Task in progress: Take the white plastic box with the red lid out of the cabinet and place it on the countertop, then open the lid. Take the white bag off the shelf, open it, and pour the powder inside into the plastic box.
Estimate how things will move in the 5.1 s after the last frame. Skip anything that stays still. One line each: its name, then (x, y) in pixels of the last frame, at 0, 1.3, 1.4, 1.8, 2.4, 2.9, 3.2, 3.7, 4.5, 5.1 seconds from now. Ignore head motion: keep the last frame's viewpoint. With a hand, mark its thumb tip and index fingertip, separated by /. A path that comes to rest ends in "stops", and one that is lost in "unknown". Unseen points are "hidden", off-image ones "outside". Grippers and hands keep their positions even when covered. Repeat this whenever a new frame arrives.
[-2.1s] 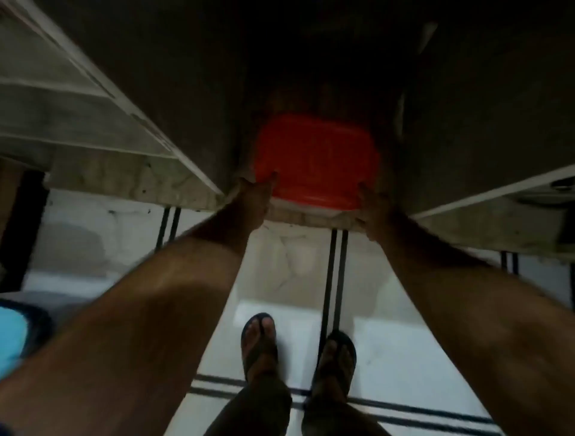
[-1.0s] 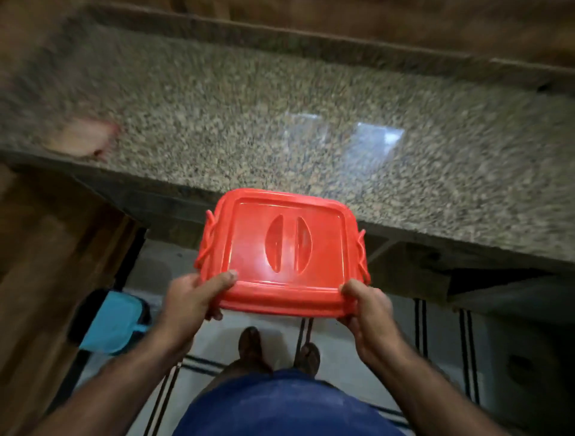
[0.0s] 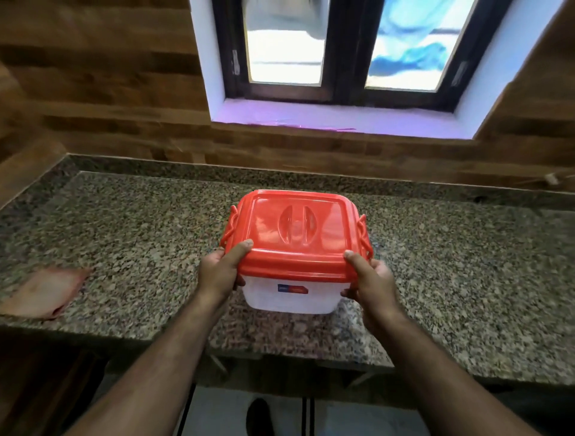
translucent white plastic box: (293, 289) (291, 275) (291, 277) (294, 274) (294, 218) stops
red plastic lid: (296, 232) (300, 230) (299, 229) (304, 210) (420, 167) (392, 244) (383, 274) stops
left hand: (252, 242)/(247, 255) (229, 202)/(234, 208) (233, 198)/(236, 206) (208, 188)/(241, 207) (326, 253)/(316, 251) (327, 252)/(298, 259) (328, 250)/(301, 258) (315, 226)/(299, 234) outside outside
right hand: (348, 251)/(353, 261) (358, 193)/(351, 215) (337, 202)/(353, 208) (341, 181)/(353, 174) (420, 167)/(459, 156) (380, 258)/(377, 258) (370, 290)/(373, 283) (346, 161)/(343, 168) outside outside

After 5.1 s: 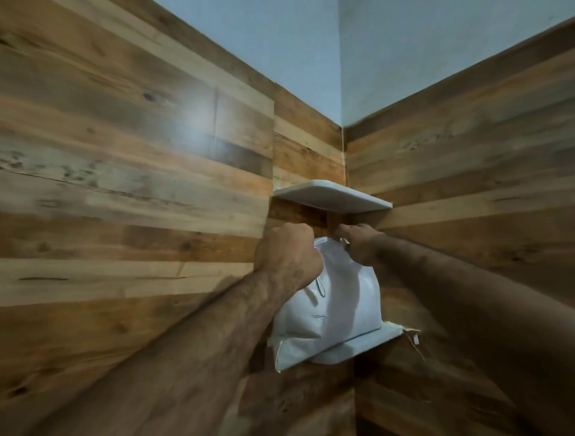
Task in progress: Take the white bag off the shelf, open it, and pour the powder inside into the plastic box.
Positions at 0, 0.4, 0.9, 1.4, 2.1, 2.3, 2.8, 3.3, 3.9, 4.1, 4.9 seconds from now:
white zipper bag: (328, 301) (324, 297) (391, 322) hidden hidden hidden hidden hidden hidden hidden hidden
left hand: (312, 247)/(306, 252) (283, 223)/(281, 232) (340, 196)/(334, 225) unknown
right hand: (348, 249)/(333, 238) (337, 238)/(333, 243) (401, 227)/(390, 238) outside unknown

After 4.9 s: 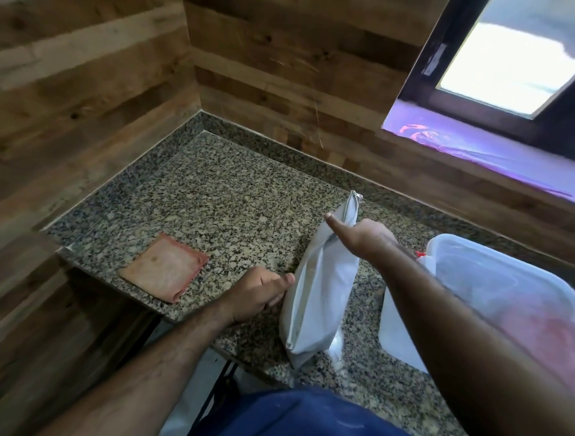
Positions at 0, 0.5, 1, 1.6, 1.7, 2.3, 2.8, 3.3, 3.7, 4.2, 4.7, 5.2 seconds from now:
white zipper bag: (321, 283) (317, 282) (338, 219) (404, 189) (419, 193) (509, 195) outside outside outside outside outside (529, 284)
left hand: (294, 275)/(273, 304) (278, 242)/(267, 280) (281, 153)/(290, 186) (311, 72)/(306, 95) (322, 67)/(313, 90) (423, 28)/(448, 74) (568, 44)/(565, 106) outside outside outside outside (455, 186)/(418, 207)
right hand: (328, 214)/(357, 241) (337, 213)/(344, 232) (368, 144)/(387, 173) (480, 12)/(503, 61) (541, 13)/(542, 70) outside outside outside outside outside outside outside

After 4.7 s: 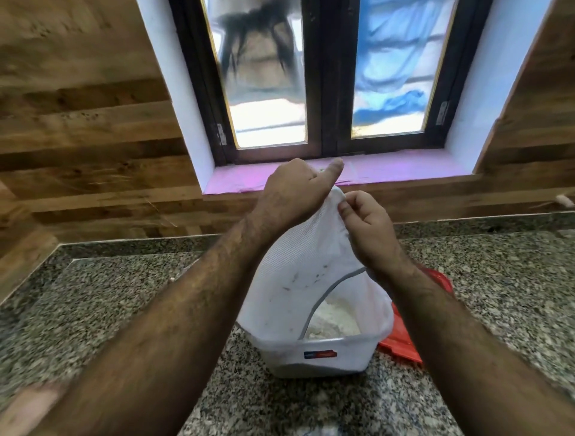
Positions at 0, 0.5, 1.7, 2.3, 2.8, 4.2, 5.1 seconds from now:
white zipper bag: (296, 265) (276, 267) (294, 260) (287, 268) (295, 269) (303, 276) (294, 262)
left hand: (339, 160)/(315, 200) (189, 225)/(199, 247) (225, 200)/(208, 237) (193, 219)/(221, 227) (193, 248)/(202, 215) (289, 233)/(248, 232) (277, 212)/(243, 231)
right hand: (340, 201)/(335, 209) (340, 212)/(335, 215) (352, 206)/(356, 194) (299, 228)/(309, 233) (304, 228)/(313, 232) (290, 226)/(298, 227) (316, 252)/(343, 193)

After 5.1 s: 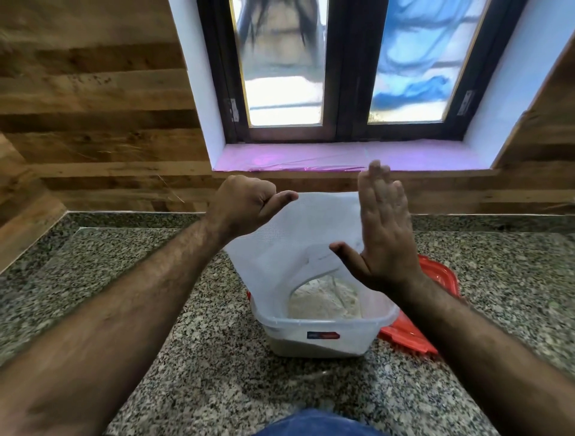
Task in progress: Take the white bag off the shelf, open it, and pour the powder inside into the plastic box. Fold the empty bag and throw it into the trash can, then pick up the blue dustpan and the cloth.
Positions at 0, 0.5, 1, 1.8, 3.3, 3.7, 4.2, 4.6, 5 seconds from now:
white zipper bag: (305, 243) (297, 235) (302, 237) (289, 227) (182, 195) (149, 271) (178, 324) (172, 320) (174, 320)
left hand: (292, 190)/(255, 207) (286, 177)/(250, 200) (287, 172)/(254, 200) (232, 157)/(213, 197) (118, 201)/(155, 215) (112, 251)/(120, 263) (158, 319)/(148, 292) (187, 314)/(196, 274) (175, 331)/(199, 280)
right hand: (330, 233)/(362, 174) (321, 277)/(337, 208) (316, 287)/(328, 269) (366, 205)/(364, 186) (241, 206)/(252, 194) (194, 246)/(188, 248) (210, 310)/(233, 299) (144, 371)/(178, 314) (140, 387)/(181, 316)

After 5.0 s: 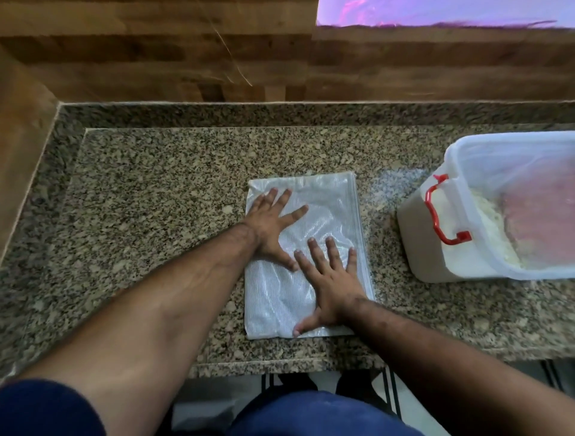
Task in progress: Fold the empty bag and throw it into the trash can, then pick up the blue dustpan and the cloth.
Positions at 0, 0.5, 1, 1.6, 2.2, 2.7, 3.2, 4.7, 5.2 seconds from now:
translucent white plastic box: (494, 209) (494, 209) (494, 209) (494, 209) (494, 209) (494, 209) (494, 209) (522, 276) (503, 227)
red plastic lid: (542, 216) (542, 216) (542, 216) (559, 192) outside (490, 163) (482, 192) (490, 196) (478, 155)
white zipper bag: (305, 256) (319, 257) stops
left hand: (300, 266)/(305, 202) (323, 202)/(340, 149) outside/(572, 238) outside/(523, 251) outside/(534, 99) (501, 147)/(461, 136) (507, 184)/(449, 155) outside/(518, 183) (556, 167)/(500, 134)
right hand: (293, 331)/(301, 248) (363, 269)/(349, 223) outside outside outside outside outside outside outside

